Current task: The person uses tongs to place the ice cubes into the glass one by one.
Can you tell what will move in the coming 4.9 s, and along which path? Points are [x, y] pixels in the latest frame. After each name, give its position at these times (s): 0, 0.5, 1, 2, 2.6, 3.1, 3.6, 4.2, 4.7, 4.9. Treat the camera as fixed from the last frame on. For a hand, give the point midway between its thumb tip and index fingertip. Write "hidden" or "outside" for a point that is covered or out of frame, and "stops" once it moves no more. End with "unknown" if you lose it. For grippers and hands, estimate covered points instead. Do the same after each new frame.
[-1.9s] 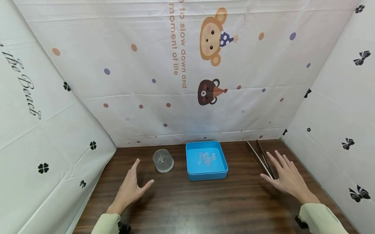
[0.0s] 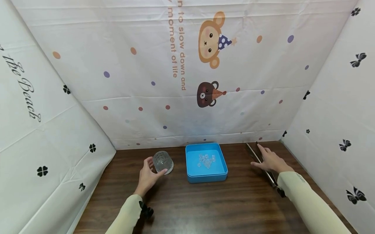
clear textured glass: [163, 162] [163, 163] [163, 163] [163, 164] [162, 169] [163, 177] [169, 188] [176, 196] [182, 198] [183, 199]
metal tongs: [260, 161] [259, 160] [260, 160] [262, 154] [267, 153] [266, 153] [262, 150] [256, 149] [249, 149] [245, 148]
left hand: [159, 165] [160, 163] [161, 163] [160, 164] [159, 170] [162, 178] [168, 187] [176, 195] [182, 197] [184, 198]
right hand: [258, 156] [260, 157] [263, 158] [267, 155] [271, 155] [270, 154] [265, 151] [259, 150] [252, 150] [248, 150]

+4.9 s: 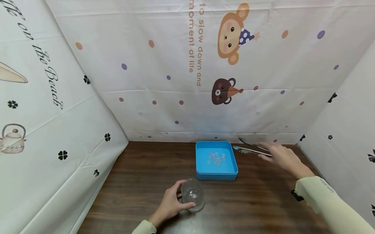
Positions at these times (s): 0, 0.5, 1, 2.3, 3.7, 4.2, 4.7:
clear textured glass: [193, 195] [197, 198] [204, 200] [209, 203] hidden [210, 203] [210, 203]
metal tongs: [260, 150] [253, 148] [244, 147] [230, 150] [228, 151] [227, 152] [225, 149]
left hand: [193, 194] [197, 196] [205, 199] [210, 202] unknown
right hand: [262, 151] [255, 151] [247, 150] [232, 153] [231, 155] [230, 155] [228, 152]

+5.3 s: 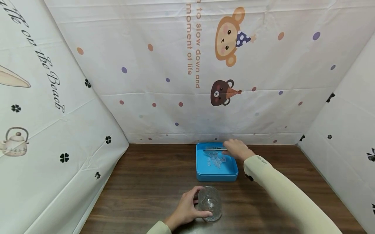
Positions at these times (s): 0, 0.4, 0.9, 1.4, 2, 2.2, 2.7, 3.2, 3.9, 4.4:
right hand: [225, 153] [226, 156] [226, 155] [226, 153] [226, 153] [226, 153] [227, 153] [228, 152] [231, 150] [236, 156]

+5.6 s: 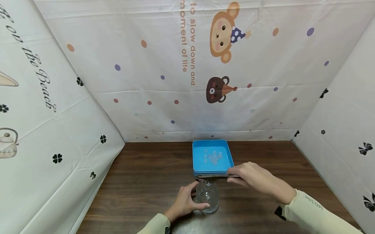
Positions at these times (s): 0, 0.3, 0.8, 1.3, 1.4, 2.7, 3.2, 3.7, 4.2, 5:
metal tongs: [223, 175] [223, 179] [223, 181] [223, 181] [223, 181] [222, 167] [221, 158] [220, 151] [219, 145] [220, 141]
small clear ice cube: [206, 185] [207, 187] [207, 190] [206, 193] stops
right hand: [232, 183] [231, 187] [231, 188] [229, 189] [230, 189] [227, 174] [223, 162] [222, 155] [222, 150] [222, 144]

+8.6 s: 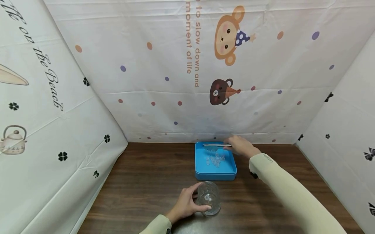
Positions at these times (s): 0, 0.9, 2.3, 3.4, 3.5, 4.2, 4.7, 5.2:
metal tongs: [223, 145] [227, 149] [228, 177] [229, 180] [229, 180] [230, 164] [229, 152] [229, 148]
small clear ice cube: [211, 152] [211, 154] [210, 184] [206, 195] stops
right hand: [225, 149] [232, 156] [237, 185] [234, 184] [234, 184] [234, 168] [234, 155] [232, 150]

